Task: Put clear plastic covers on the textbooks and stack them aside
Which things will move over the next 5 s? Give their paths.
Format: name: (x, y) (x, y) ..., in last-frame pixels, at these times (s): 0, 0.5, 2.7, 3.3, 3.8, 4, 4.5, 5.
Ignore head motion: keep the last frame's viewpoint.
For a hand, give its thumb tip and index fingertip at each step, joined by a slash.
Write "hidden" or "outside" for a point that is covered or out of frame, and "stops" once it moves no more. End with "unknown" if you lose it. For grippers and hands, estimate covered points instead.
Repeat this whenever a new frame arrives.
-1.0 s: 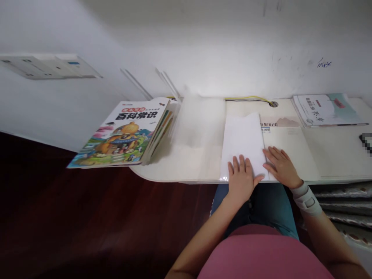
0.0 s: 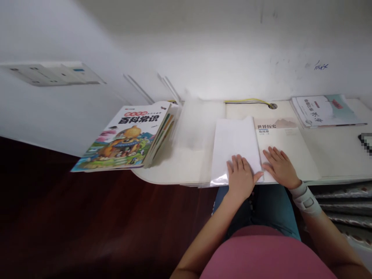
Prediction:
pink history textbook in a clear cover: (260, 151) (260, 151) (281, 151) (277, 150) (271, 149) (272, 149) (270, 147) (262, 149)
left hand: (262, 173)/(245, 158) (267, 174)/(248, 156) (276, 151)/(265, 138) (276, 153)/(270, 146) (251, 113)/(248, 117) (254, 114)/(249, 117) (257, 113)/(257, 116) (240, 119)/(239, 119)

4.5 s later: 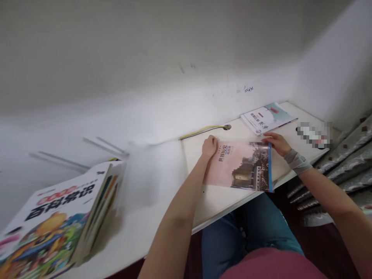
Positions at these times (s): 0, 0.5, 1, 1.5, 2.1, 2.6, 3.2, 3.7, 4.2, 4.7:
pink history textbook in a clear cover: (239, 164) (232, 169) (232, 167) (231, 166) (231, 166) (231, 167) (230, 167) stops
left hand: (215, 139)/(216, 140) (200, 151)/(200, 150) (198, 153)/(196, 148) (231, 153)/(222, 148) (213, 158)/(206, 153) (242, 160)/(236, 151) (207, 163)/(196, 159) (200, 162)/(201, 159) (197, 158)/(193, 151) (194, 157)/(193, 158)

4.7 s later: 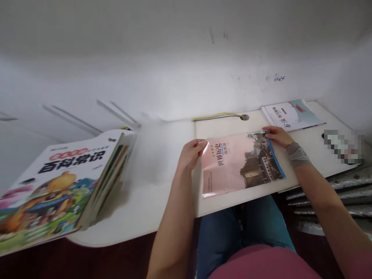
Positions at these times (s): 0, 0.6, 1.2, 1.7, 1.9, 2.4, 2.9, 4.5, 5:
pink history textbook in a clear cover: (240, 162) (240, 161) (243, 163) (243, 160) (243, 160) (244, 160) (243, 160) hidden (292, 114)
left hand: (208, 143)/(206, 144) (206, 140)/(202, 147) (224, 146)/(222, 137) (243, 147)/(235, 138) (241, 147)/(235, 138) (222, 146)/(217, 141) (215, 136)/(212, 141) unknown
right hand: (265, 135)/(263, 131) (266, 129)/(272, 135) (263, 132)/(268, 139) (264, 131)/(265, 125) (242, 146)/(240, 136) (255, 141)/(258, 132) (255, 141)/(258, 132) (256, 142)/(253, 137) unknown

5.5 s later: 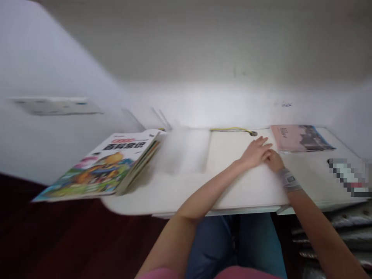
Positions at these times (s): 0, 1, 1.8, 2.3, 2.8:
clear plastic book cover: hidden (181, 154) (169, 150) (200, 172) (223, 170)
left hand: (266, 152)/(269, 144) (199, 169)/(198, 172) (118, 191)/(144, 181) (142, 194)/(148, 187) (182, 200)/(182, 194)
right hand: (260, 158)/(258, 154) (238, 174)/(235, 167) (212, 201)/(221, 173) (232, 198)/(230, 184) (276, 196)/(269, 185)

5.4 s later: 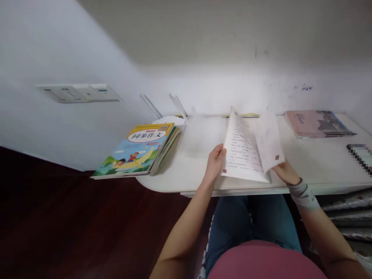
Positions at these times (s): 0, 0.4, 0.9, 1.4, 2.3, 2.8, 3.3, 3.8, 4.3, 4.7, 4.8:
encyclopedia book with cartoon front and white back: (249, 151) (244, 152) (246, 155) (234, 156) (231, 157) (230, 155) (229, 156) (230, 155) (231, 156) (231, 153) (232, 153)
left hand: (225, 150)/(228, 147) (223, 157)/(227, 155) (221, 164)/(220, 155) (209, 168)/(208, 160) (263, 172)/(254, 150) (252, 173)/(246, 152) (222, 166)/(211, 157) (228, 168)/(227, 155) (234, 169)/(230, 154) (219, 165)/(208, 147) (232, 169)/(224, 149)

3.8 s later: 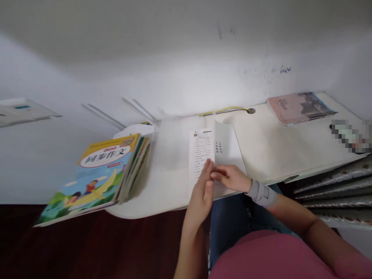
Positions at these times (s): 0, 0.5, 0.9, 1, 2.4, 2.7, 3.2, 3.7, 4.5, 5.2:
encyclopedia book with cartoon front and white back: (216, 157) (218, 158) (217, 156) (218, 155) (229, 157) (230, 157) (230, 157) (234, 156) stops
left hand: (211, 178)/(209, 162) (218, 177)/(212, 160) (199, 178)/(179, 162) (215, 179)/(200, 160) (281, 181)/(274, 163) (285, 181)/(276, 163) (285, 176)/(276, 158) (271, 169)/(263, 154) (276, 168)/(268, 154) (279, 169)/(273, 153)
right hand: (211, 176)/(211, 178) (215, 174)/(219, 174) (232, 163)/(235, 167) (239, 160)/(242, 164) (274, 166)/(276, 149) (274, 165)/(276, 150) (282, 170)/(282, 158) (289, 162)/(287, 153) (285, 163)/(287, 149) (284, 165)/(285, 150)

